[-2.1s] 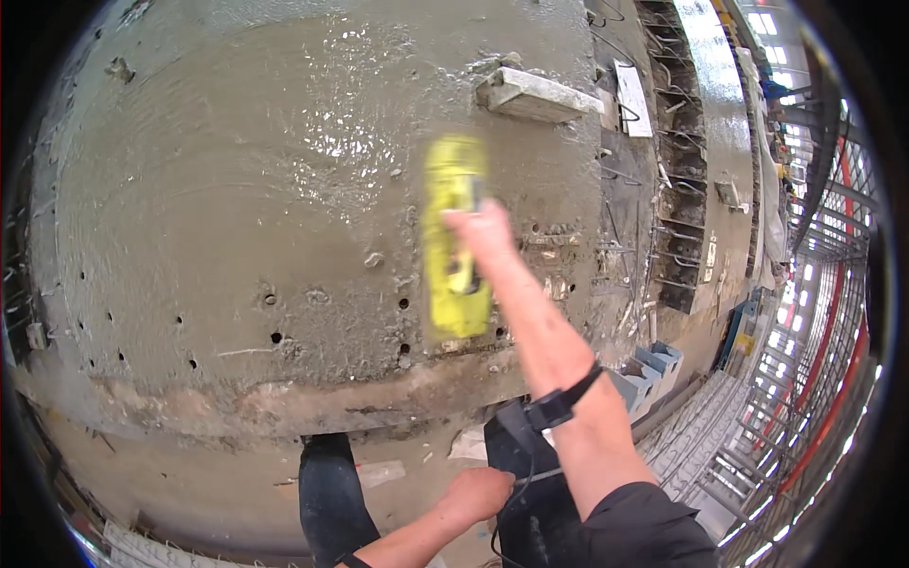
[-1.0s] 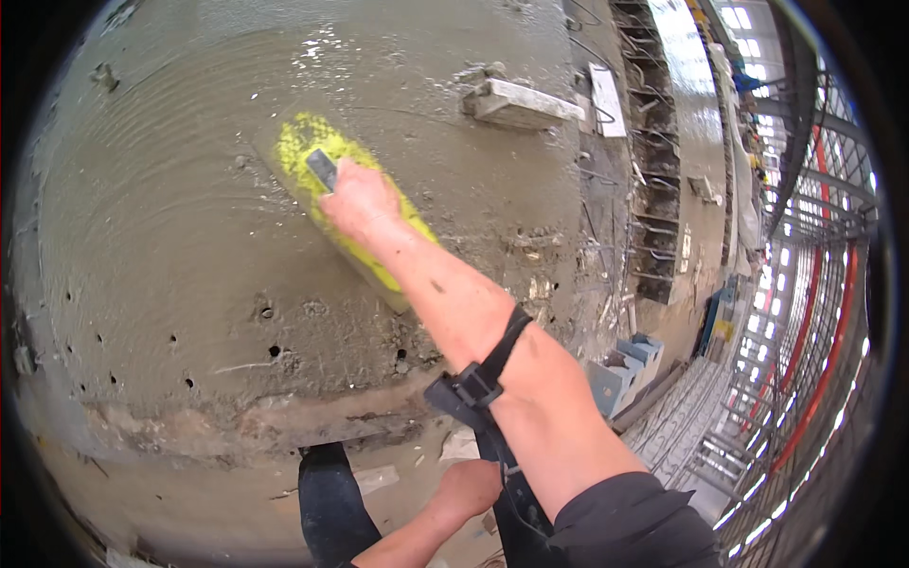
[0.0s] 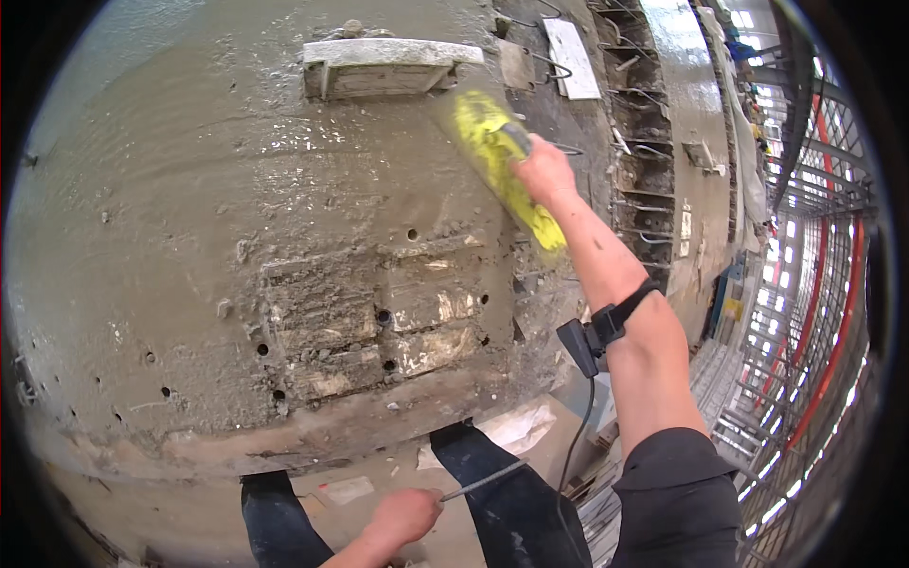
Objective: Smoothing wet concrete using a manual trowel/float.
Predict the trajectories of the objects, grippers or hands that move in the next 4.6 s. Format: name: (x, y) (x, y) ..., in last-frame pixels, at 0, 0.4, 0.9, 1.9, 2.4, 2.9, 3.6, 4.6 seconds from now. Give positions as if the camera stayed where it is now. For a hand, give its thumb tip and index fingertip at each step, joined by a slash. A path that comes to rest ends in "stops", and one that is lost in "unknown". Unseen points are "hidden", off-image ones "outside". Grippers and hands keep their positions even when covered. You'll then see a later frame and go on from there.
yellow concrete float: (510, 170) (491, 196) (489, 169) (491, 190) (359, 196) (167, 254) (568, 222) (414, 195)
thin metal rod: (480, 483) (482, 477) (480, 483) (478, 483) (468, 498) (418, 503) (471, 476) (467, 481)
left hand: (440, 508)/(434, 504) (445, 503)/(439, 500) (444, 507)/(439, 505) (441, 508)/(435, 507) (433, 520)/(428, 519) (397, 518)/(394, 515) (436, 504)/(430, 500) (429, 512)/(425, 509)
right hand: (513, 164)/(522, 148) (499, 202)/(500, 177) (515, 189)/(509, 159) (522, 192)/(502, 178) (372, 202)/(358, 175) (142, 265)/(149, 266) (572, 231)/(577, 207) (431, 203)/(422, 177)

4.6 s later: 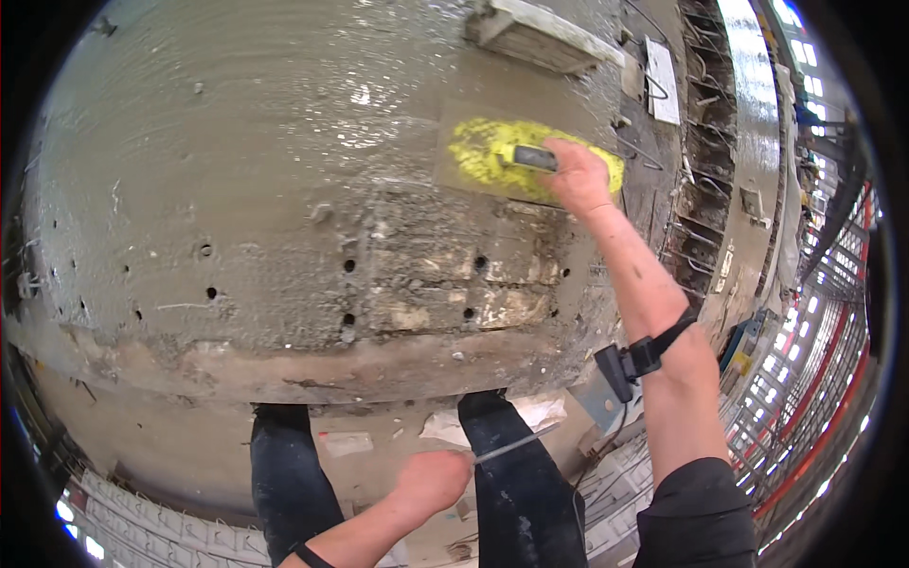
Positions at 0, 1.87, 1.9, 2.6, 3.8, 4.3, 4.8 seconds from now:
yellow concrete float: (531, 160) (356, 88) (362, 92) (615, 191) (463, 146) (166, 245) (511, 122)
left hand: (468, 471)/(461, 469) (456, 467)/(449, 463) (456, 465)/(447, 464) (463, 462)/(456, 458) (459, 478)/(455, 466) (419, 483)/(433, 456) (459, 473)/(456, 463)
right hand: (545, 173)/(543, 147) (340, 74)/(338, 72) (345, 77)/(343, 78) (634, 206)/(634, 180) (464, 143)/(455, 137) (121, 305)/(127, 302) (511, 128)/(511, 111)

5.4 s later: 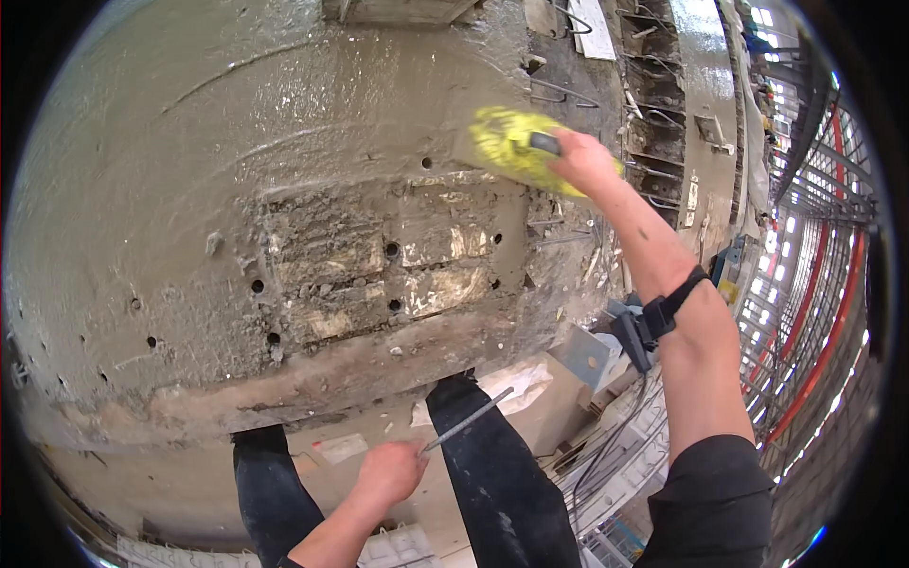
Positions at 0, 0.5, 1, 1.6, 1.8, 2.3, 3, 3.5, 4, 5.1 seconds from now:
yellow concrete float: (543, 152) (589, 164) (523, 217) (311, 386) (287, 412) (205, 406) (201, 431) (193, 390) (228, 317) (229, 321)
thin metal rod: (466, 422) (469, 413) (475, 444) (471, 494) (469, 510) (465, 546) hidden hidden (448, 529) hidden
left hand: (427, 458)/(420, 453) (431, 455)/(423, 451) (438, 472)/(434, 470) (419, 541)/(425, 537) (419, 544)/(423, 540) (436, 546)/(444, 536) (418, 538)/(430, 530) (429, 528)/(435, 514) (408, 535)/(417, 532) (408, 536)/(413, 529)
right hand: (555, 160)/(551, 137) (584, 145)/(587, 129) (526, 206)/(533, 195) (303, 403)/(322, 375) (287, 432)/(298, 394) (213, 434)/(209, 387) (213, 462)/(207, 432) (199, 416)/(198, 393) (229, 348)/(248, 312) (228, 349)/(243, 333)

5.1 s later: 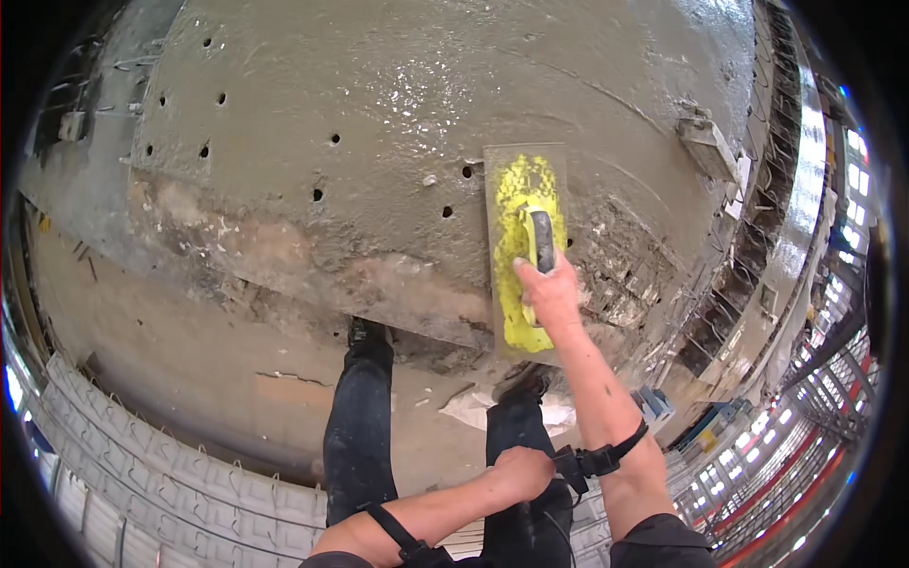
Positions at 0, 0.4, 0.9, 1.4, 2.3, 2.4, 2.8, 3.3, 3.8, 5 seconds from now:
yellow concrete float: (528, 248) (420, 250) (464, 230) (522, 281) (496, 319) (493, 310) (509, 301) (509, 306) (472, 278) (580, 327)
left hand: (543, 476)/(536, 474) (547, 472)/(554, 462) (550, 486)/(558, 473) (529, 499)/(521, 495) (521, 504)/(508, 507) (522, 507)/(512, 509) (519, 507)/(514, 504) (510, 504)/(507, 504) (539, 494)/(546, 488) (517, 500)/(513, 500)
right hand: (516, 266)/(526, 263) (402, 272)/(417, 262) (448, 245)/(462, 234) (514, 297)/(512, 292) (485, 344)/(495, 339) (484, 334)/(494, 332) (496, 319)/(499, 318) (498, 311)/(500, 309) (461, 298)/(475, 289) (582, 327)/(582, 329)

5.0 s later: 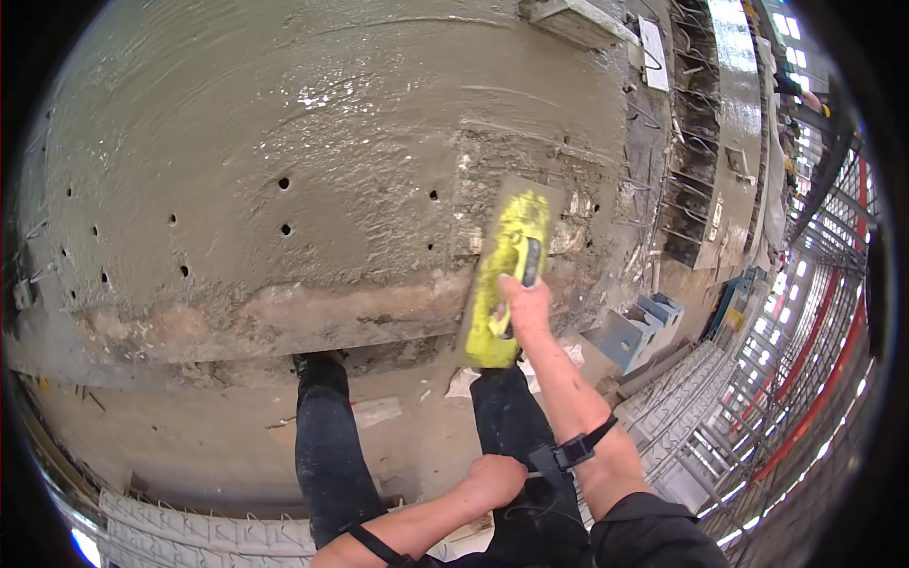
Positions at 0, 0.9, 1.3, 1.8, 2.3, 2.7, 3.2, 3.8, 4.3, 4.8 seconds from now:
yellow concrete float: (508, 274) (526, 252) (524, 293) (491, 248) (522, 243) (486, 239) (417, 223) (413, 299) (371, 316) (295, 325)
left hand: (510, 479)/(509, 480) (509, 473)/(508, 474) (509, 474)/(505, 477) (511, 472)/(502, 475) (505, 467)/(505, 468) (507, 470)/(505, 469) (520, 464)/(517, 461) (518, 482)/(518, 483) (527, 479)/(531, 475) (528, 449)/(536, 435)
right hand: (508, 274)/(512, 275) (514, 247)/(516, 252) (519, 293)/(524, 297) (490, 263)/(496, 263) (514, 250)/(515, 251) (476, 253)/(480, 247) (406, 233)/(413, 237) (404, 320)/(412, 319) (369, 346)/(379, 335) (295, 354)/(301, 335)

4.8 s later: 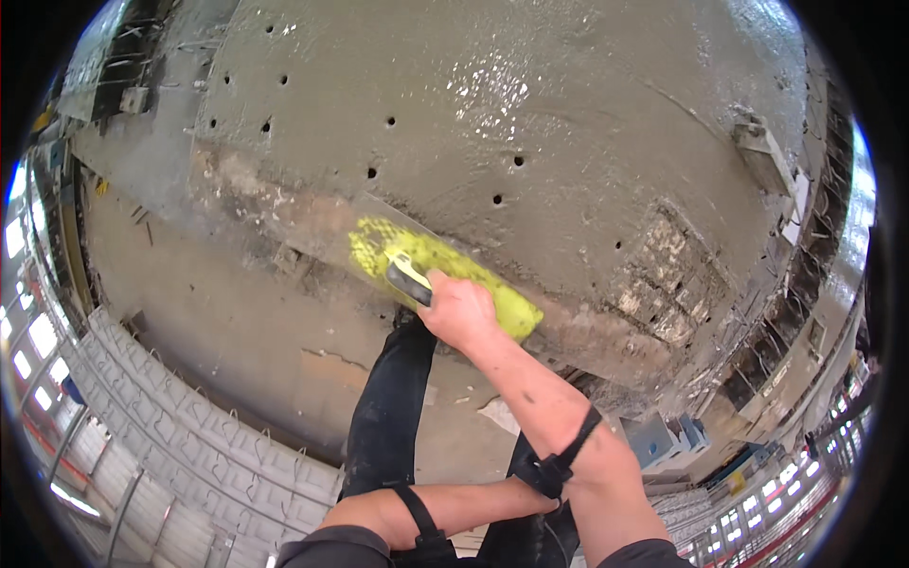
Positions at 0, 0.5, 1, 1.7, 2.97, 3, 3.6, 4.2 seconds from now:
yellow concrete float: (440, 281) (586, 167) (347, 135) (333, 38) (275, 136) (281, 146) (373, 69) (431, 63)
left hand: (560, 489)/(571, 481) (565, 477)/(569, 473) (586, 444)/(595, 439) (565, 418)/(578, 404) (609, 400)/(624, 375) (605, 403)/(620, 377) (626, 430)/(641, 398) (614, 455)/(620, 424)
right hand: (425, 306)/(439, 292) (594, 168)/(604, 158) (333, 140)/(346, 122) (325, 32)/(328, 17) (271, 151)/(286, 131) (274, 156)/(288, 137) (353, 67)/(370, 49) (425, 60)/(433, 51)

